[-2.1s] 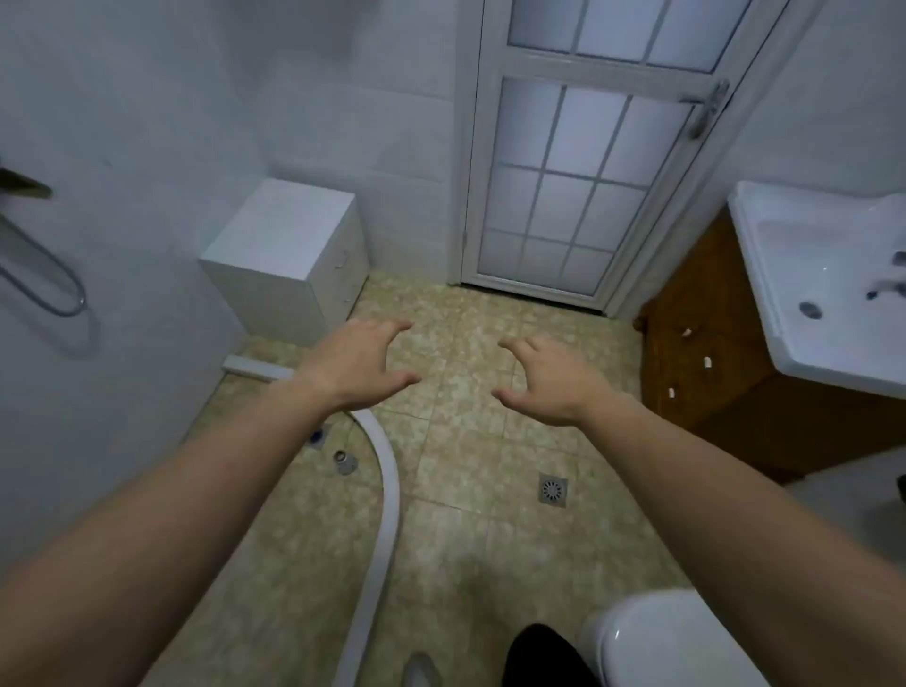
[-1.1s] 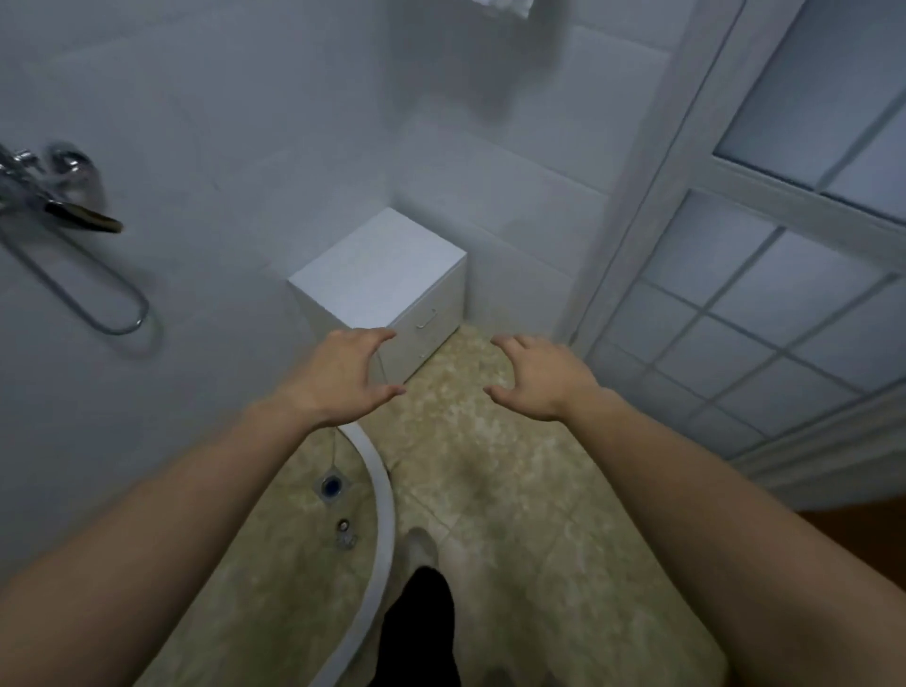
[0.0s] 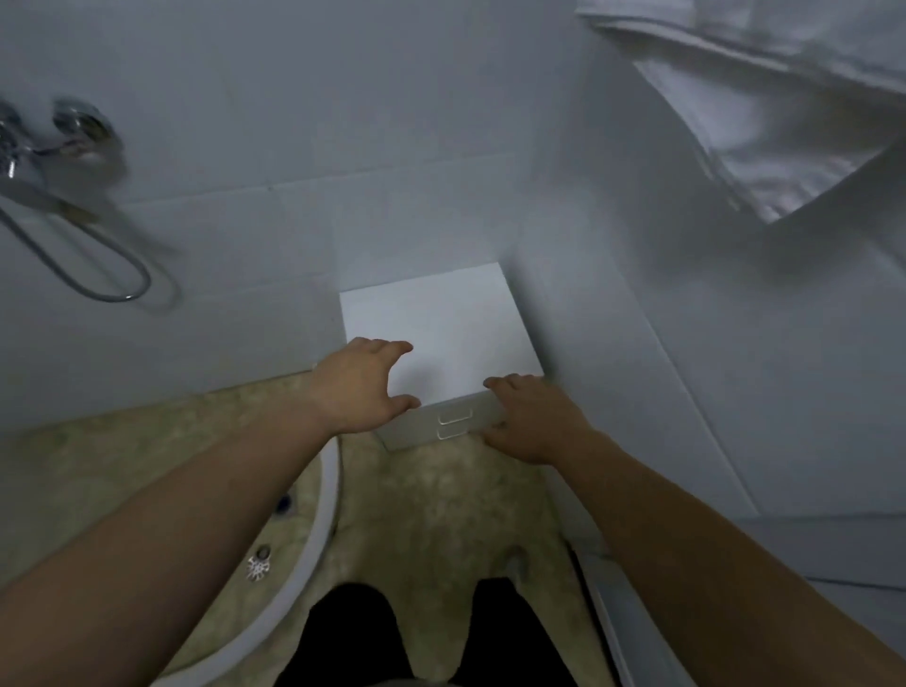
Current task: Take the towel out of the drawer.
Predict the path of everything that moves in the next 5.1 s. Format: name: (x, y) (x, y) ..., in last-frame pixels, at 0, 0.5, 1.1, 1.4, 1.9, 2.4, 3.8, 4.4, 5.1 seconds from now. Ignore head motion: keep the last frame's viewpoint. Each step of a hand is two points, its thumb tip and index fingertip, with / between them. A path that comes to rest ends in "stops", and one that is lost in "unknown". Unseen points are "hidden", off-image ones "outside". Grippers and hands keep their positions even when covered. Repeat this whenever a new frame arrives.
white drawer: (453, 414) (453, 414) (453, 414) (453, 411) (462, 437) (456, 422) stops
white hand towel: hidden hidden hidden hidden (454, 422) (454, 422) (457, 426) (434, 342) (436, 337)
left hand: (419, 398)/(408, 338) (426, 391)/(417, 352) (423, 387)/(410, 364) (427, 389)/(417, 365) (428, 387)/(420, 363) (438, 443)/(436, 420) (456, 434)/(449, 408) (418, 346)/(419, 312) (427, 387)/(412, 360)
right hand: (477, 426)/(487, 377) (462, 416)/(468, 383) (439, 428)/(447, 406) (438, 437)/(446, 423) (451, 461)/(453, 454) (455, 469)/(458, 468) (457, 430)/(454, 409) (445, 359)/(442, 321) (462, 489)/(459, 447)

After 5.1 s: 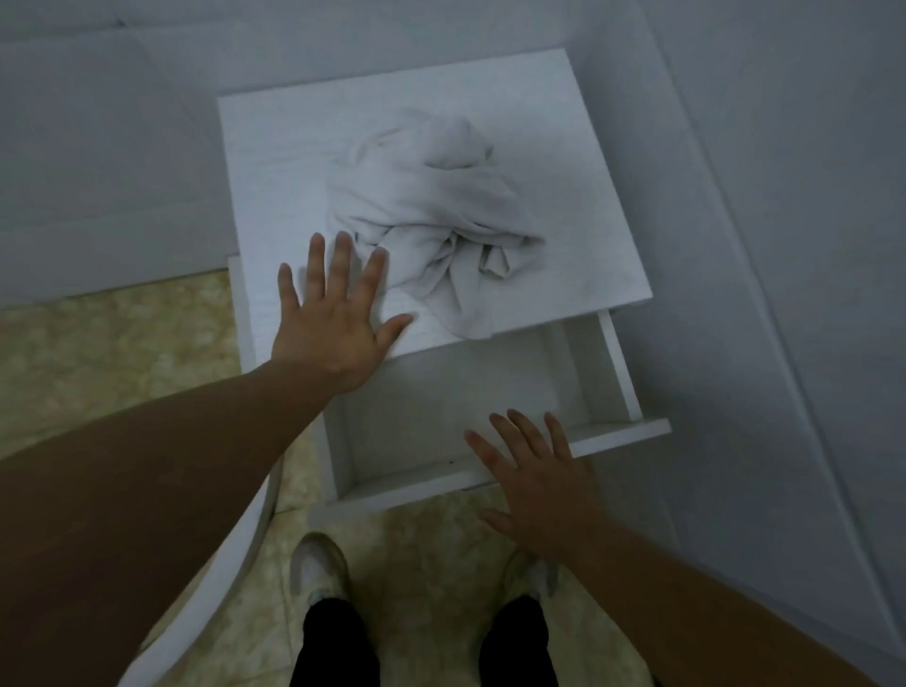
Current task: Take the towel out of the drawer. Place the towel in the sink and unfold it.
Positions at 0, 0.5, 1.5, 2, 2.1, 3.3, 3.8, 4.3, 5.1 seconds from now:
white drawer: (474, 425) (457, 422) (455, 357) (455, 357) (455, 357) (455, 357) hidden hidden hidden
white hand towel: (432, 198) (432, 198) (432, 198) (420, 180) (417, 182) hidden hidden hidden hidden
left hand: (404, 309)/(372, 244) (394, 296)/(370, 238) (362, 263)/(346, 226) (417, 195)/(384, 132) (415, 193)/(383, 145) unknown
right hand: (476, 524)/(472, 434) (458, 477)/(454, 382) (441, 332)/(457, 231) (405, 236)/(432, 144) (409, 226)/(432, 153) unknown

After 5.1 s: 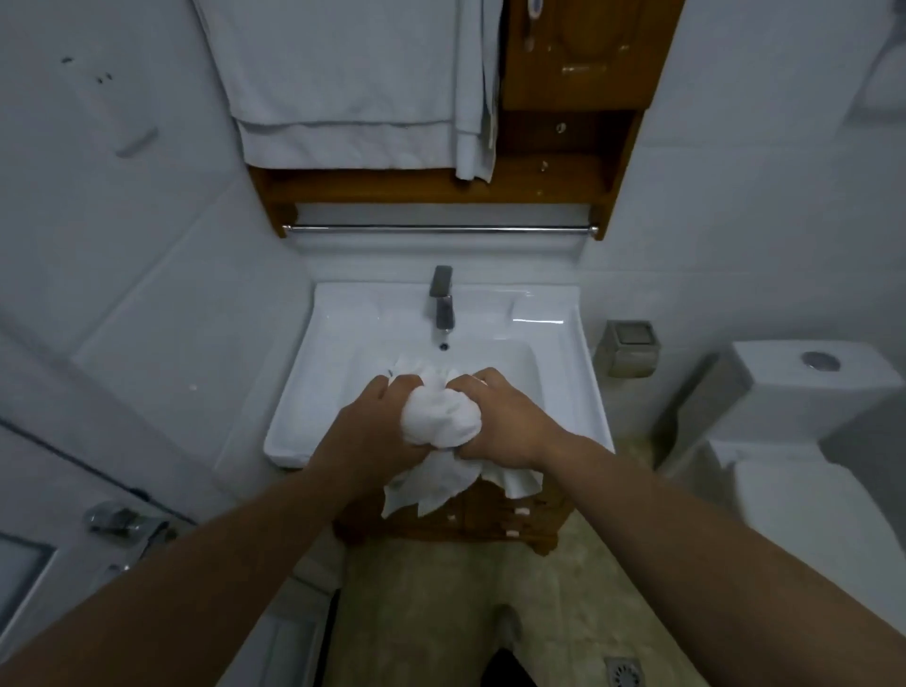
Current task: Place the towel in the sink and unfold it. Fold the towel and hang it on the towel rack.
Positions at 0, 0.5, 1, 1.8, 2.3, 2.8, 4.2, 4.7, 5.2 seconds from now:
white hand towel: (439, 421) (444, 322) (428, 358) (442, 374) (442, 379) (425, 317) (405, 226) (405, 203) (424, 196)
left hand: (447, 437)/(416, 390) (448, 333)/(429, 295) (398, 358)/(399, 326) (406, 402)/(397, 384) (410, 407)/(398, 384) (416, 340)/(409, 300) (384, 121)/(396, 140) (379, 131)/(375, 128) (396, 143)/(379, 141)
right hand: (450, 451)/(441, 391) (455, 349)/(450, 305) (459, 364)/(461, 332) (439, 398)/(438, 386) (433, 400)/(437, 400) (432, 295)/(430, 294) (406, 152)/(412, 131) (410, 98)/(413, 109) (400, 89)/(411, 94)

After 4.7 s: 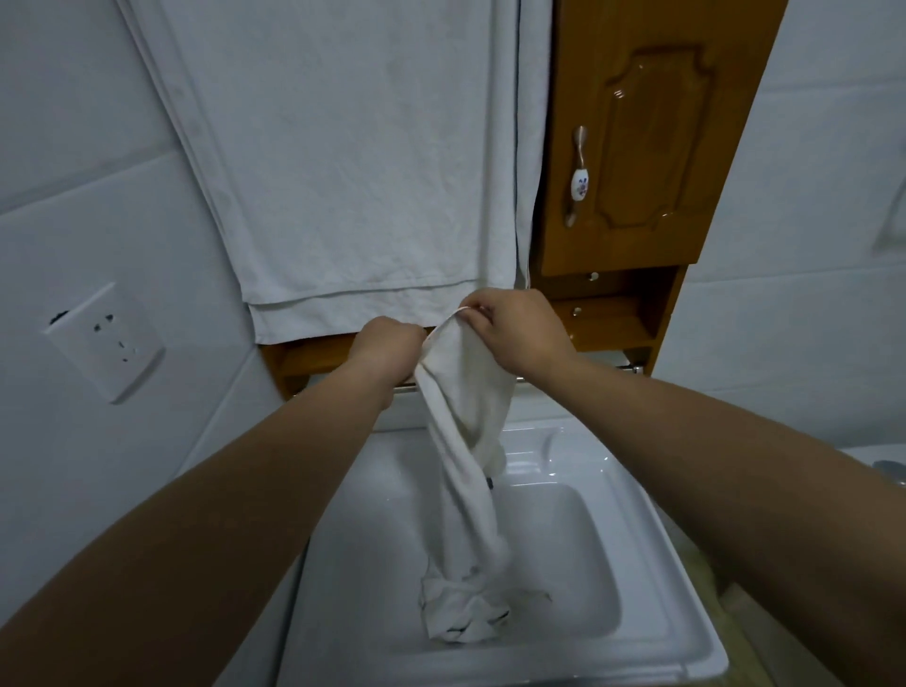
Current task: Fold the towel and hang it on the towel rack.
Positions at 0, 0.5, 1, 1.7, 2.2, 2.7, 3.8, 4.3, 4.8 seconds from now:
white hand towel: (464, 418) (486, 406) (467, 405) (499, 401) (489, 389) (485, 401) (452, 425) (481, 428) (480, 457)
left hand: (426, 336)/(423, 339) (449, 351)/(421, 337) (442, 342)/(438, 344) (449, 341)/(452, 322) (430, 365)/(447, 369) (392, 398)/(406, 399) (403, 360)/(408, 365) (394, 383)/(374, 350) (460, 368)/(461, 371)
right hand: (463, 303)/(462, 307) (449, 292)/(459, 291) (430, 290)/(452, 290) (505, 281)/(526, 277) (500, 229)/(509, 232) (532, 250)/(542, 257) (449, 332)/(444, 345) (484, 313)/(491, 324) (454, 352)/(466, 363)

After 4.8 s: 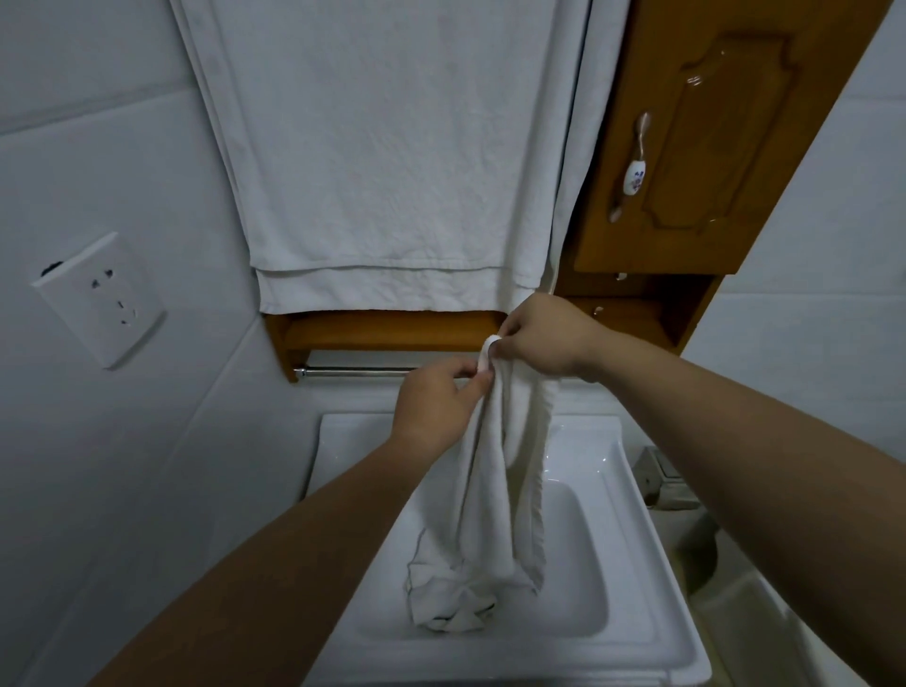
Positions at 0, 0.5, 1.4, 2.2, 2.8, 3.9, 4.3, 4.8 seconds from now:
white hand towel: (503, 460) (491, 441) (492, 422) (506, 435) (521, 447) (501, 461) (485, 445) (480, 461)
left hand: (487, 364)/(486, 366) (462, 360)/(464, 361) (423, 389)/(417, 377) (488, 365)/(491, 380) (458, 391)/(463, 389) (461, 387)/(465, 372) (413, 384)/(415, 378) (425, 398)/(439, 395)
right hand: (485, 346)/(497, 359) (491, 334)/(499, 352) (509, 293)/(529, 316) (512, 316)/(547, 337) (548, 317)/(573, 343) (495, 368)/(498, 380) (511, 343)/(512, 359) (518, 387)/(516, 361)

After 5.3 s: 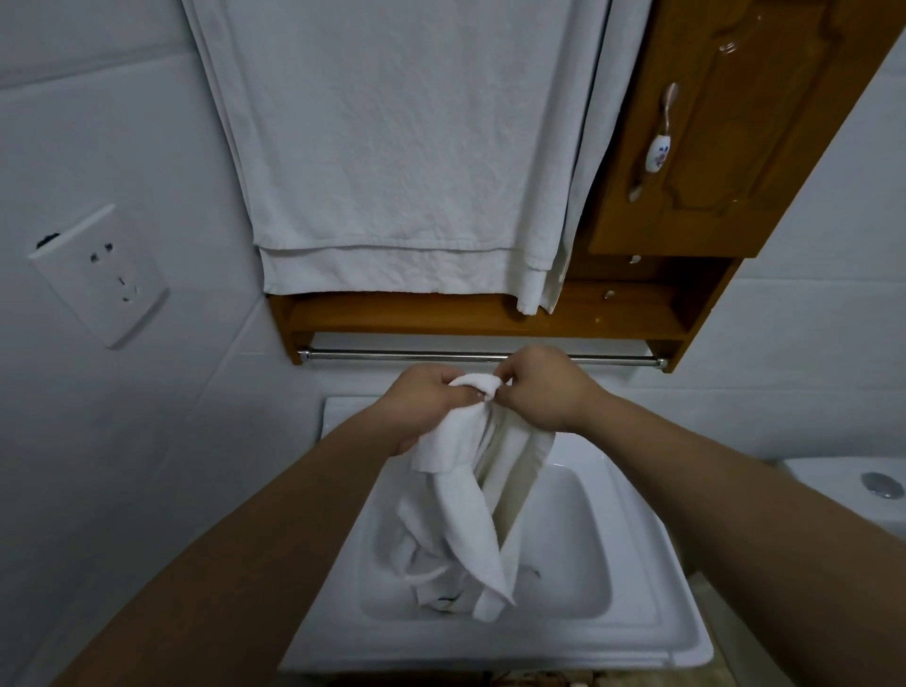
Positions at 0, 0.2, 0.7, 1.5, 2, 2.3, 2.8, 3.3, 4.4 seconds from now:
white hand towel: (478, 482) (491, 464) (535, 427) (532, 417) (483, 451) (466, 447) (497, 435) (476, 478) (554, 462)
left hand: (486, 391)/(483, 397) (474, 408)/(469, 398) (464, 404)/(470, 339) (470, 346)/(465, 349) (456, 330)/(459, 363) (467, 322)/(482, 346) (475, 330)/(495, 339) (485, 337)/(503, 342) (496, 387)/(497, 371)
right hand: (491, 387)/(490, 393) (509, 370)/(522, 390) (531, 353)/(530, 358) (539, 347)/(534, 354) (514, 335)/(513, 339) (510, 360)/(481, 332) (476, 336)/(473, 336) (490, 335)/(493, 319) (517, 303)/(512, 299)

